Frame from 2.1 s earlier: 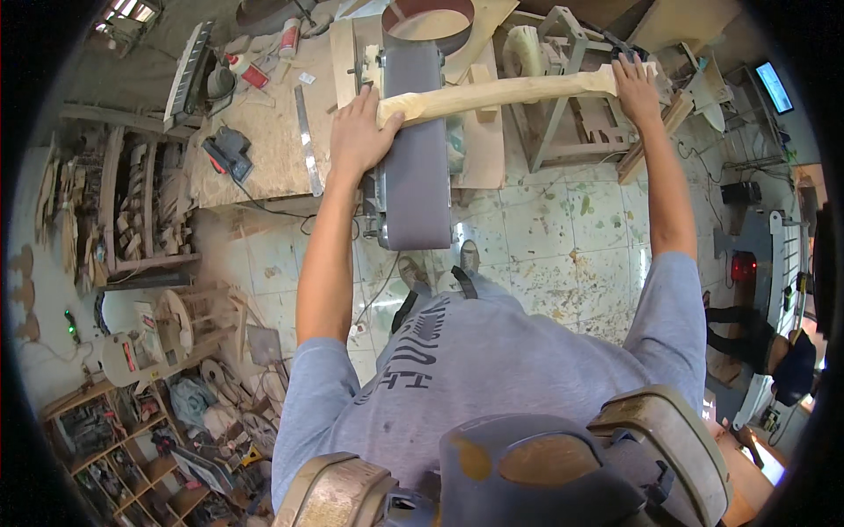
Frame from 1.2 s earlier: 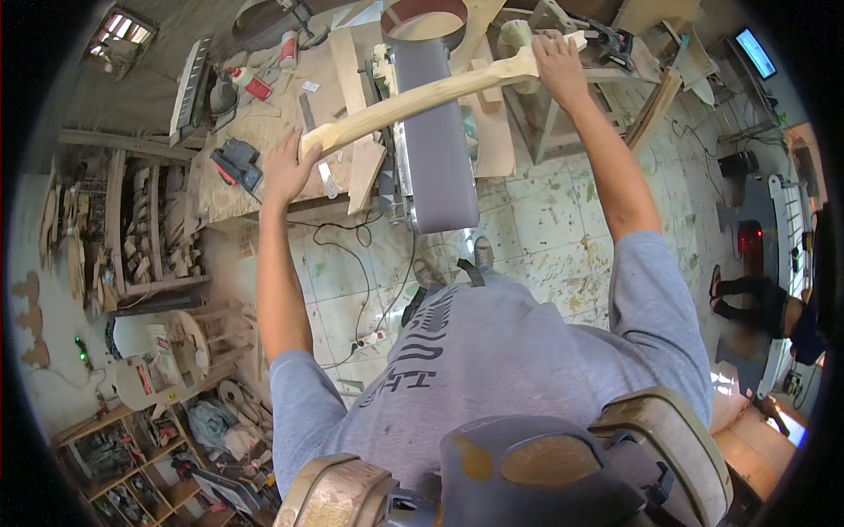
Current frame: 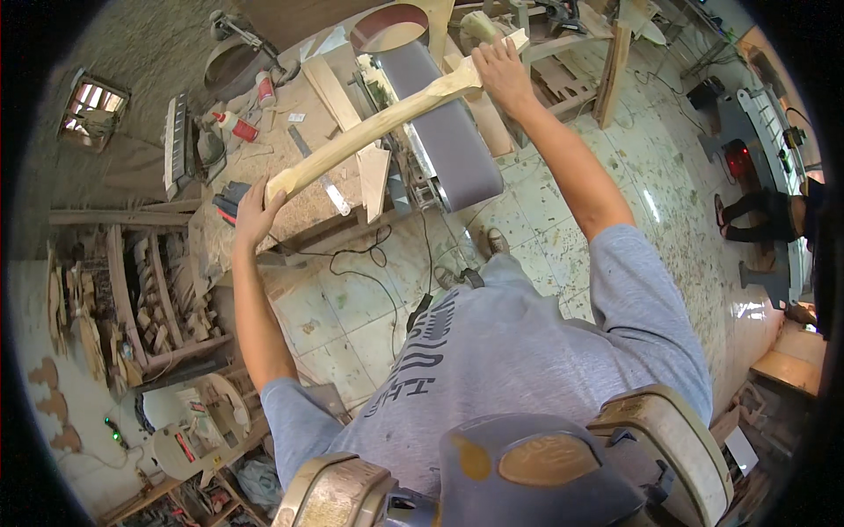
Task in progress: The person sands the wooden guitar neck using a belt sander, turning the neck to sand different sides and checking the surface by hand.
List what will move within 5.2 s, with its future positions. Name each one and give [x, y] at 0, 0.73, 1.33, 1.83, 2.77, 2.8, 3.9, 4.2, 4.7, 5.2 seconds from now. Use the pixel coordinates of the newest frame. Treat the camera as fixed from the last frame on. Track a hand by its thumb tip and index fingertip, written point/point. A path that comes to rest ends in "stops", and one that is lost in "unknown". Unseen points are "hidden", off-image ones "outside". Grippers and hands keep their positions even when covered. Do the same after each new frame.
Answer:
wooden guitar neck: [396, 116] [455, 99] [512, 86] [460, 83] [408, 106] [409, 107] [351, 112] [376, 106] [393, 80] [398, 37]
left hand: [282, 192]/[265, 175] [339, 140]/[320, 122] [416, 104]/[393, 83] [376, 132]/[339, 110] [310, 194]/[278, 161] [308, 197]/[277, 163] [208, 106]/[234, 67] [238, 75]/[265, 49] [273, 53]/[311, 33] [301, 25]/[337, 6]
right hand: [483, 67]/[480, 49] [567, 73]/[558, 53] [625, 78]/[612, 54] [563, 46]/[552, 30] [496, 56]/[491, 40] [494, 57]/[490, 40] [502, 194]/[487, 193] [516, 189]/[495, 189] [604, 134]/[537, 147] [694, 115]/[558, 78]

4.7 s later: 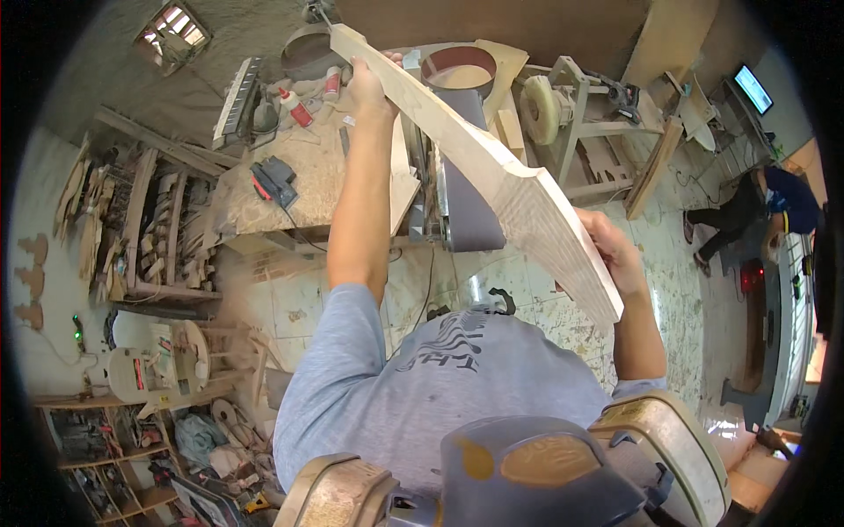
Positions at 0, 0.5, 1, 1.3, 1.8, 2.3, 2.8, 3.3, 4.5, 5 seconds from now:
wooden guitar neck: [438, 121] [451, 86] [463, 68] [461, 65] [462, 64] [467, 57] [463, 22] outside [386, 146] [420, 182]
left hand: [348, 58]/[386, 53] [380, 42]/[415, 36] [395, 27]/[428, 23] [395, 24]/[425, 21] [402, 22]/[428, 20] [393, 13]/[429, 6] outside [396, 44]/[421, 55] [431, 156]/[476, 115] [396, 154]/[386, 166]
right hand: [597, 218]/[539, 216] [665, 213]/[559, 160] [715, 238]/[583, 145] [710, 244]/[582, 146] [704, 251]/[583, 141] [705, 249]/[578, 133] [554, 88]/[459, 83] [540, 79]/[409, 132] [570, 119]/[550, 87] [584, 170]/[582, 147]

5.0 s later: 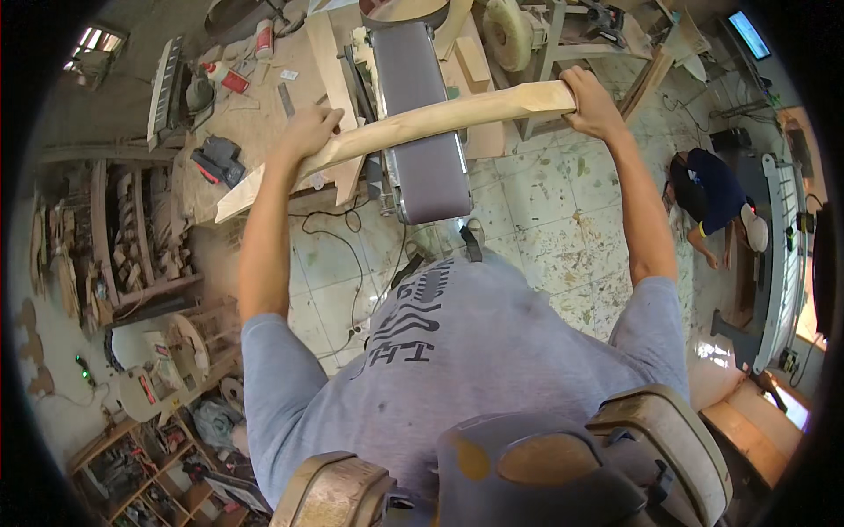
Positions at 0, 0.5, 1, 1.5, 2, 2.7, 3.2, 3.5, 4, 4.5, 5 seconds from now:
wooden guitar neck: [369, 138] [353, 124] [352, 117] [372, 108] [335, 119] [353, 112] [355, 108] [385, 102] [319, 126] [349, 113] [344, 119]
left hand: [337, 110]/[330, 124] [319, 113]/[320, 109] [325, 102]/[319, 85] [345, 90]/[334, 69] [289, 110]/[288, 101] [321, 94]/[317, 80] [323, 93]/[318, 81] [361, 82]/[354, 72] [282, 123]/[282, 118] [312, 103]/[305, 94] [310, 108]/[302, 99]
right hand: [565, 107]/[563, 81] [548, 82]/[528, 43] [548, 82]/[533, 48] [554, 56]/[553, 52] [507, 63]/[511, 59] [546, 61]/[549, 61] [547, 65]/[548, 63] [578, 63]/[579, 63] [490, 50]/[492, 50] [533, 52]/[532, 51] [525, 44]/[525, 43]

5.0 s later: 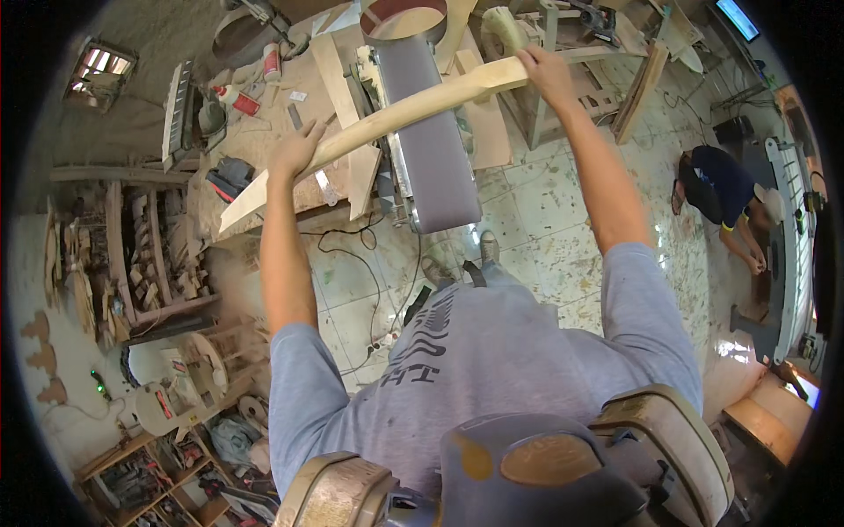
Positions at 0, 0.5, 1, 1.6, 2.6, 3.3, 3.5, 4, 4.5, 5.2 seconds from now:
wooden guitar neck: [353, 136] [367, 128] [392, 119] [363, 130] [377, 134] [340, 153] [356, 141] [406, 120] [346, 144] [322, 165]
left hand: [320, 127]/[313, 119] [336, 116]/[319, 98] [369, 103]/[344, 85] [337, 115]/[315, 98] [359, 118]/[327, 106] [315, 147]/[292, 135] [336, 125]/[312, 111] [394, 99]/[363, 78] [325, 134]/[303, 120] [296, 159]/[284, 150]
right hand: [520, 52]/[521, 52] [544, 63]/[542, 60] [565, 54]/[564, 51] [538, 53]/[537, 53] [507, 31]/[520, 24] [477, 55]/[495, 49] [510, 53]/[523, 47] [562, 47]/[569, 43] [494, 51]/[506, 46] [464, 66]/[477, 56]

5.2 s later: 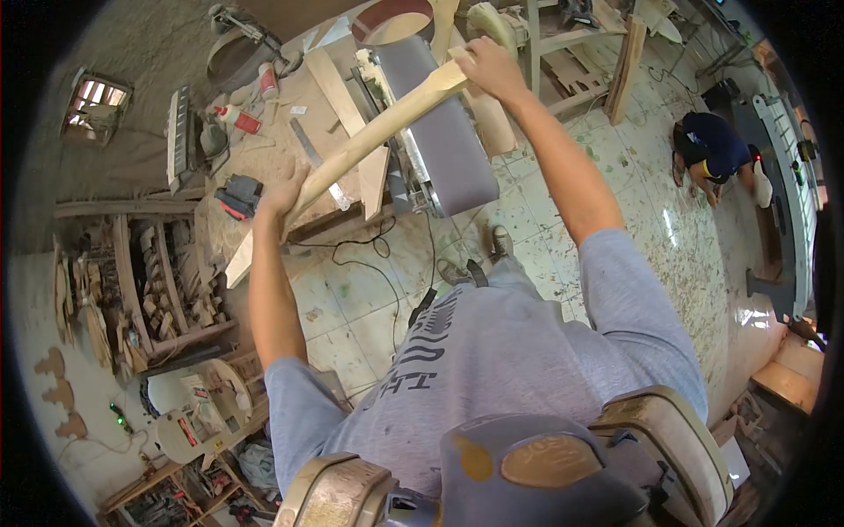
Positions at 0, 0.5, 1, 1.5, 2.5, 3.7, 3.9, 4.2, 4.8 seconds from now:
wooden guitar neck: [332, 169] [318, 206] [361, 157] [412, 123] [395, 129] [343, 164] [341, 166] [335, 199] [346, 193]
left hand: [305, 165]/[292, 159] [287, 213]/[277, 206] [344, 147]/[325, 137] [404, 101]/[371, 87] [383, 112]/[346, 106] [329, 152]/[310, 143] [322, 158]/[307, 152] [311, 198]/[312, 213] [329, 184]/[322, 177]
right hand: [458, 58]/[468, 49] [422, 79]/[430, 68] [500, 45]/[505, 39] [547, 25]/[548, 20] [506, 17]/[509, 10] [468, 45]/[480, 37] [463, 49]/[474, 41] [442, 67]/[452, 55] [461, 57]/[468, 43]

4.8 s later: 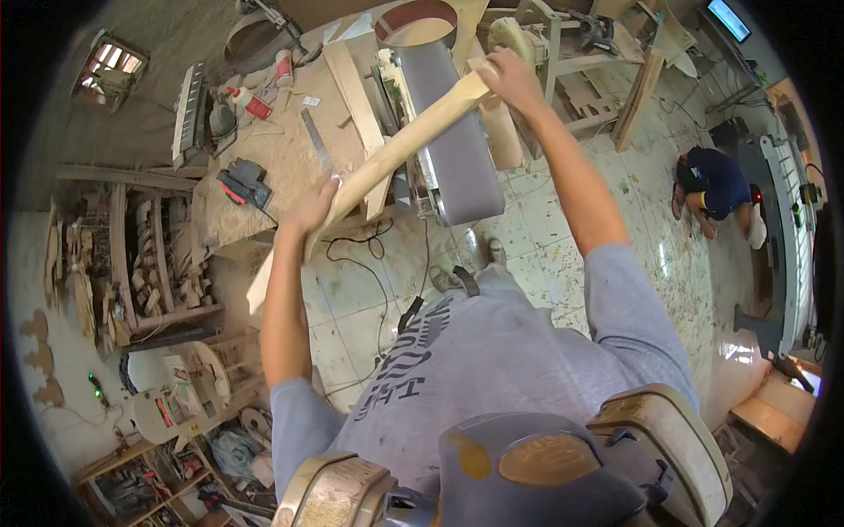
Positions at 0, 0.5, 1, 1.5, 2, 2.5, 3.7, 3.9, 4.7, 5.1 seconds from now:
wooden guitar neck: [351, 191] [403, 133] [433, 126] [403, 132] [375, 142] [409, 127] [420, 116] [407, 118] [354, 140] [339, 152]
left hand: [335, 181]/[328, 172] [401, 115]/[379, 89] [436, 103]/[406, 78] [397, 116]/[367, 93] [360, 130]/[339, 110] [403, 109]/[379, 83] [415, 101]/[392, 69] [400, 104]/[375, 74] [337, 133]/[323, 110] [320, 147]/[307, 125]
right hand: [481, 69]/[489, 56] [553, 57]/[560, 49] [566, 40]/[570, 37] [536, 43]/[541, 33] [518, 54]/[526, 46] [559, 57]/[565, 49] [577, 63]/[580, 56] [562, 62]/[565, 53] [506, 71]/[514, 64] [488, 78]/[496, 68]

